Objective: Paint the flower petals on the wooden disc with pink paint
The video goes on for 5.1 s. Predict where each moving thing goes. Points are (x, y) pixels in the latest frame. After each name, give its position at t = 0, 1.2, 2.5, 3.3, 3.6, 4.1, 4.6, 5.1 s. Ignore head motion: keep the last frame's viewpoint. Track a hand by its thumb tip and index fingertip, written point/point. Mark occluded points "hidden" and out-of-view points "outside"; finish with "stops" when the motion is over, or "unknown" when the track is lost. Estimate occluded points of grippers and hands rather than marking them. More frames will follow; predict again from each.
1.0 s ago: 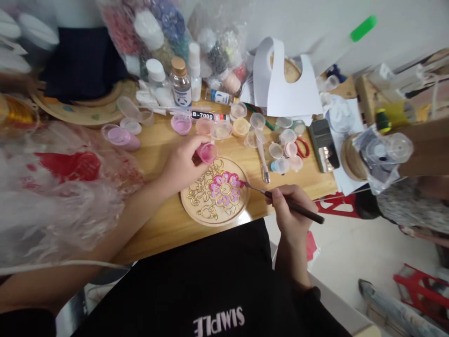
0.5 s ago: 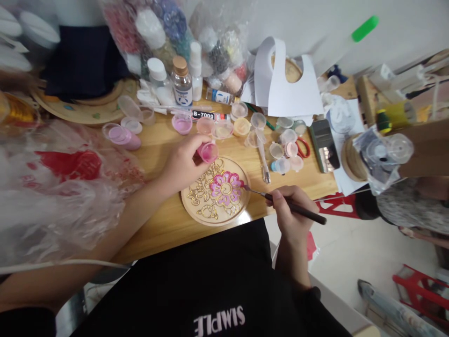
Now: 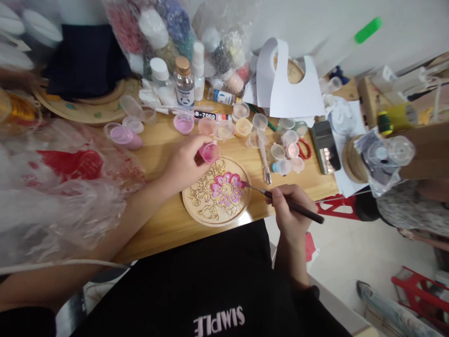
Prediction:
palette knife with dark wooden handle: (284, 201) (285, 202) (252, 164) (255, 152) (259, 156) (289, 195) (285, 200) (286, 204)
right hand: (272, 188)/(270, 198) (273, 188)/(271, 199) (234, 154)/(234, 164) (242, 140)/(246, 154) (255, 143)/(257, 159) (283, 185)/(285, 195) (275, 187)/(273, 197) (275, 190)/(273, 201)

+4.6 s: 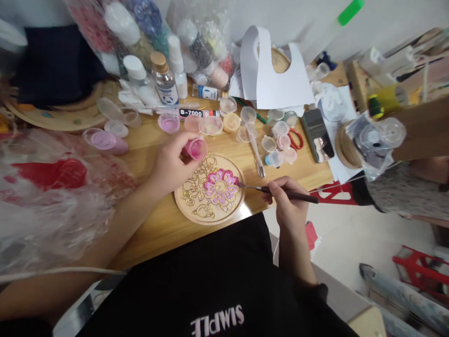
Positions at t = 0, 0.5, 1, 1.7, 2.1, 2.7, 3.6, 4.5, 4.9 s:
palette knife with dark wooden handle: (278, 192) (279, 196) (281, 197) (279, 198) (279, 198) (274, 199) (279, 198) (280, 197) (277, 204)
right hand: (268, 180)/(267, 191) (267, 183)/(267, 194) (268, 184)/(267, 193) (264, 185)/(265, 195) (264, 185)/(265, 195) (259, 187)/(260, 197) (266, 183)/(265, 197) (261, 189)/(265, 191) (255, 194)/(258, 200)

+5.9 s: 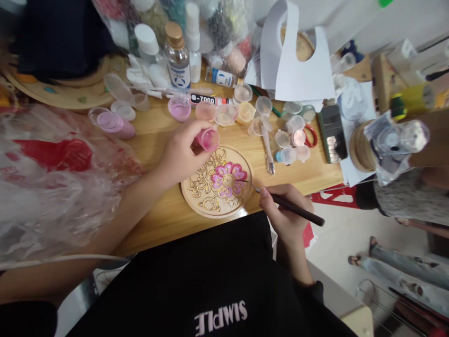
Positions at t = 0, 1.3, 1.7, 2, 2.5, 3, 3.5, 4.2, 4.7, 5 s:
palette knife with dark wooden handle: (281, 200) (282, 201) (279, 202) (278, 203) (278, 204) (272, 215) stops
right hand: (259, 188)/(261, 196) (261, 189)/(263, 197) (260, 188)/(260, 197) (259, 191)/(259, 199) (260, 192)/(260, 200) (254, 196)/(252, 203) (255, 197)/(252, 204) (257, 196)/(256, 205) stops

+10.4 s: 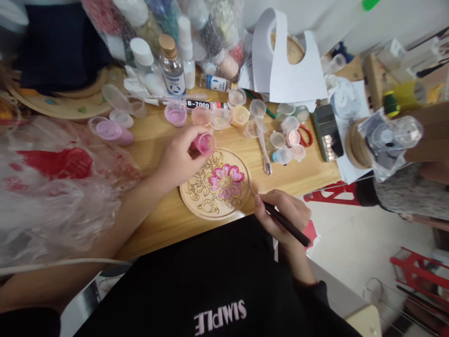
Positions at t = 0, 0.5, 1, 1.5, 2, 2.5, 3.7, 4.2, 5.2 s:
small cup of deep pink paint: (205, 144) (205, 144) (205, 144) (205, 144) (205, 144) (205, 144) hidden (202, 137) (231, 134)
palette knife with dark wooden handle: (275, 213) (277, 211) (277, 209) (276, 208) (277, 207) (278, 209) (286, 189) (286, 191) (287, 193)
right hand: (258, 196)/(257, 207) (259, 194)/(260, 205) (262, 191)/(262, 202) (260, 191)/(260, 201) (261, 191)/(261, 202) (262, 192)/(263, 204) (277, 185)/(277, 183) (277, 187)/(276, 186) (276, 189)/(274, 190)

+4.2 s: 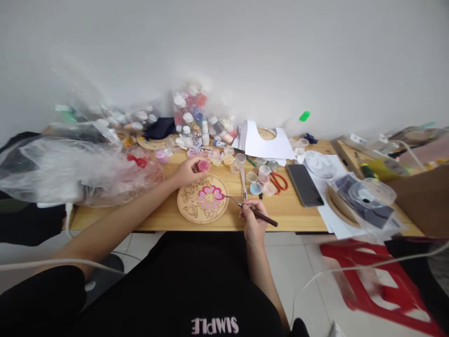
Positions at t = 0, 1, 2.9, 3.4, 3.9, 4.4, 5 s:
small cup of deep pink paint: (203, 166) (223, 169) (224, 168) (224, 168) (224, 168) (224, 167) (199, 169)
left hand: (208, 173)/(205, 165) (226, 175)/(220, 169) unknown

